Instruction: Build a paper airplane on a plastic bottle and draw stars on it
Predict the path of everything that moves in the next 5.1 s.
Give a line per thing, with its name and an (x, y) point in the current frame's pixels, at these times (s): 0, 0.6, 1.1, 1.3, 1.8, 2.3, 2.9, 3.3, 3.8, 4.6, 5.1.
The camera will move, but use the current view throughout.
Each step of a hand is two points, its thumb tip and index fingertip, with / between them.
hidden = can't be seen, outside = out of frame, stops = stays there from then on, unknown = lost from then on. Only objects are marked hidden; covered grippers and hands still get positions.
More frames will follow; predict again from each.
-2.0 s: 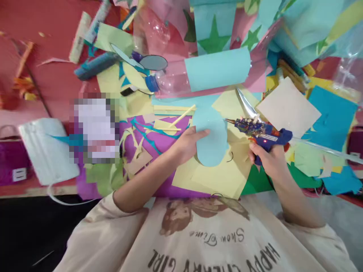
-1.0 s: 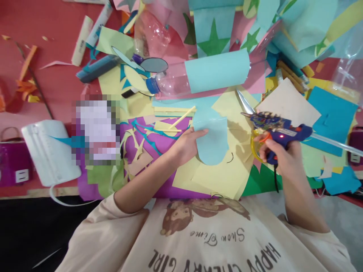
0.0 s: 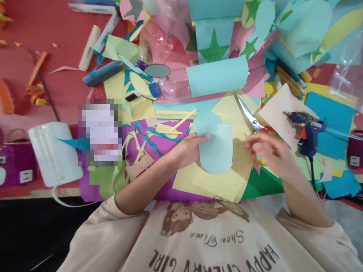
rounded light blue paper piece: (217, 148) (221, 134) (217, 138) (217, 137) (211, 146) stops
thin yellow paper strip: (184, 119) (184, 119) (185, 115) (181, 96) (191, 100) (214, 125) (207, 124) stops
left hand: (213, 136)/(217, 135) (191, 118)/(194, 115) (182, 119)/(179, 121) (182, 105)/(176, 107) (187, 104)/(184, 100) (206, 125)/(207, 127) (192, 124)/(192, 127) (190, 124)/(192, 126) (190, 124)/(191, 126) (187, 124)/(190, 131) (186, 125)/(189, 133)
right hand: (248, 144)/(244, 146) (225, 121)/(225, 123) (221, 125)/(220, 126) (220, 125)/(219, 127) (214, 135)/(235, 144) (224, 125)/(222, 124) (225, 124)/(222, 127) stops

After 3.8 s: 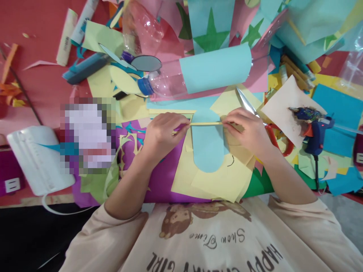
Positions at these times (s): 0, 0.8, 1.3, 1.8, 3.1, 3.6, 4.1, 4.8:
thin yellow paper strip: (206, 124) (205, 125) (205, 124) (205, 124) (207, 127) (212, 132) (210, 135) (212, 132)
left hand: (187, 124)/(189, 126) (183, 124)/(188, 131) (182, 125)/(187, 133) (184, 125)/(188, 132) (189, 130)/(190, 135) (193, 135)/(193, 134) (215, 139)/(213, 132) (214, 138)/(212, 130)
right hand: (224, 123)/(221, 127) (225, 124)/(222, 130) (225, 124)/(221, 129) (226, 123)/(221, 128) (222, 128)/(215, 122) (216, 136)/(217, 133) (215, 137)/(216, 136) (215, 135)/(216, 133)

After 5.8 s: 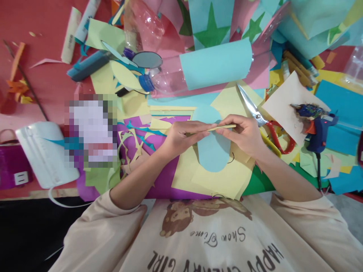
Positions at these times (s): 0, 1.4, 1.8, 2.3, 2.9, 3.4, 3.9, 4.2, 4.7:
rounded light blue paper piece: (213, 148) (205, 145) (205, 145) (205, 142) (207, 144) stops
thin yellow paper strip: (216, 128) (204, 125) (205, 125) (203, 120) (198, 123) stops
left hand: (212, 134)/(218, 128) (206, 129)/(201, 101) (205, 129)/(200, 101) (205, 126)/(198, 100) (189, 113)/(187, 115) (169, 103)/(174, 116) (155, 111)/(150, 113) (145, 115)/(155, 115) unknown
right hand: (214, 130)/(216, 130) (216, 129)/(210, 122) (226, 126)/(212, 123) (237, 119)/(220, 129) (261, 92)/(262, 102) (259, 92)/(255, 94) (241, 105)/(236, 107) (235, 112)/(230, 107) (232, 115)/(229, 101)

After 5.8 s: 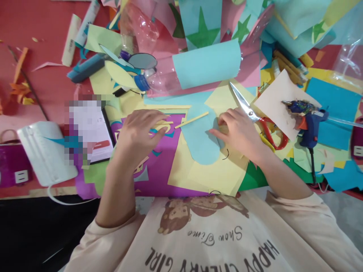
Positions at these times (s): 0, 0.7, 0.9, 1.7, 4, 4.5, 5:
blue hot glue gun: (311, 119) (311, 119) (311, 119) (311, 119) (309, 121) (311, 118) (294, 124)
rounded light blue paper piece: (202, 141) (216, 102) (225, 107) (206, 104) stops
rounded light blue paper piece: hidden (222, 132) (245, 79) (211, 149) (216, 157) (209, 146) (208, 144)
thin yellow paper strip: (192, 120) (205, 101) (210, 98) (202, 97) stops
pale pink paper square: (281, 103) (281, 103) (281, 103) (281, 103) (249, 110) (263, 109) (275, 105)
left hand: (166, 125)/(168, 117) (166, 114)/(166, 120) (166, 111)/(168, 121) (203, 129)/(200, 132) (219, 146)/(226, 134) (208, 136)/(209, 134) unknown
right hand: (210, 130)/(219, 129) (226, 113)/(233, 118) (244, 100)/(252, 107) (211, 133)/(209, 134) (285, 133)/(284, 130) (290, 126)/(290, 119) (280, 136)/(279, 132)

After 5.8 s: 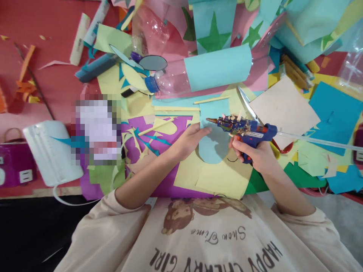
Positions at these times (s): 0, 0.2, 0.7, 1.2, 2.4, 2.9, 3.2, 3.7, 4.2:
blue hot glue gun: (250, 131) (247, 131) (245, 131) (246, 130) (252, 130) (254, 131) (257, 132) (260, 133) (265, 133)
right hand: (232, 141)/(234, 145) (229, 140)/(232, 144) (227, 140)/(231, 145) (228, 141)/(232, 143) (233, 140)/(237, 145) (235, 140)/(239, 144) (237, 141)/(242, 147) (240, 142)/(246, 149) (242, 142)/(250, 150)

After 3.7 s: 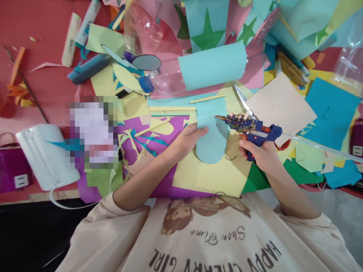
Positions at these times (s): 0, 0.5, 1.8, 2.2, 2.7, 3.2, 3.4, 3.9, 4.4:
blue hot glue gun: (256, 131) (261, 131) (269, 133) (269, 133) (271, 133) (290, 128) (313, 121) (307, 124) (307, 124)
left hand: (213, 128)/(215, 130) (213, 128)/(216, 129) (213, 128)/(216, 129) (214, 129)/(216, 130) (213, 128)/(215, 130) (213, 129)/(217, 128) (213, 129)/(217, 128) (216, 130)/(218, 135) (212, 131)/(206, 134)
right hand: (237, 140)/(243, 147) (238, 140)/(247, 148) (247, 138)/(250, 144) (247, 139)/(251, 145) (249, 139)/(254, 145) (280, 132)/(278, 132) (311, 123)/(313, 124) (317, 119)/(310, 132) (218, 124)/(219, 125)

